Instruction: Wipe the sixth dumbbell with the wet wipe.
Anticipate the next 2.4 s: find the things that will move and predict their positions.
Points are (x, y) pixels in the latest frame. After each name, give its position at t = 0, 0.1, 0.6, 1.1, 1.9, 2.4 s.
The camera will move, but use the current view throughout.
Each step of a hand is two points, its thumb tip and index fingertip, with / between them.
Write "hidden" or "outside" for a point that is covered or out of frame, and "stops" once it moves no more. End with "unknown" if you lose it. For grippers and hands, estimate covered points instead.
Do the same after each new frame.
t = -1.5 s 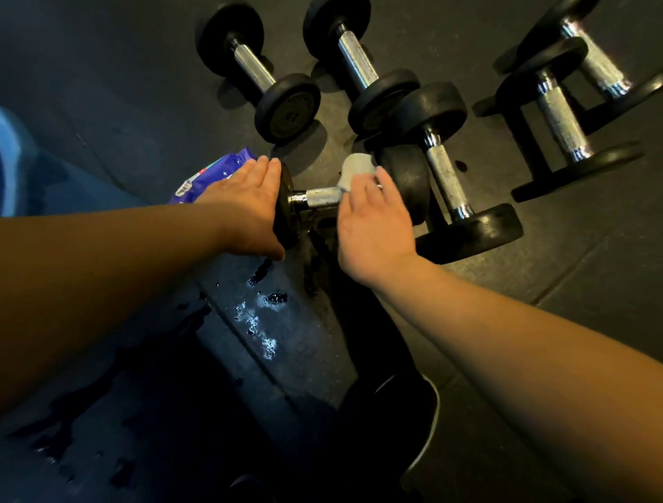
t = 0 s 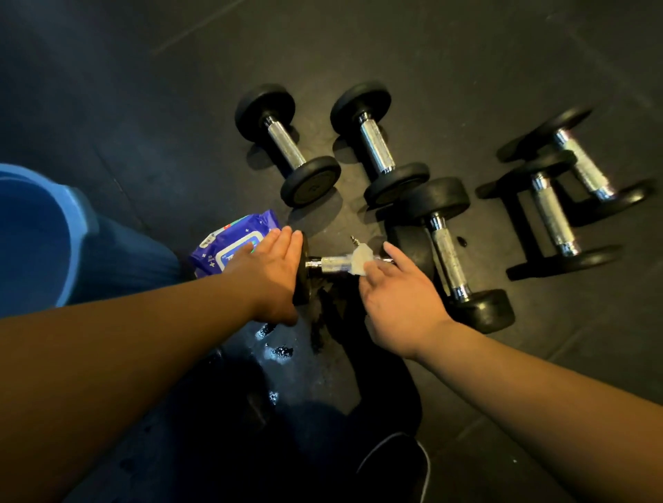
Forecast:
white wet wipe: (362, 259) (365, 249) (395, 208) (402, 177) outside outside
left hand: (296, 316)/(300, 226) (298, 317)/(301, 226) (316, 291)/(304, 205) (269, 245)/(262, 149) outside outside
right hand: (368, 312)/(372, 289) (373, 294)/(375, 283) (411, 208)/(403, 192) (419, 161)/(410, 157) outside outside

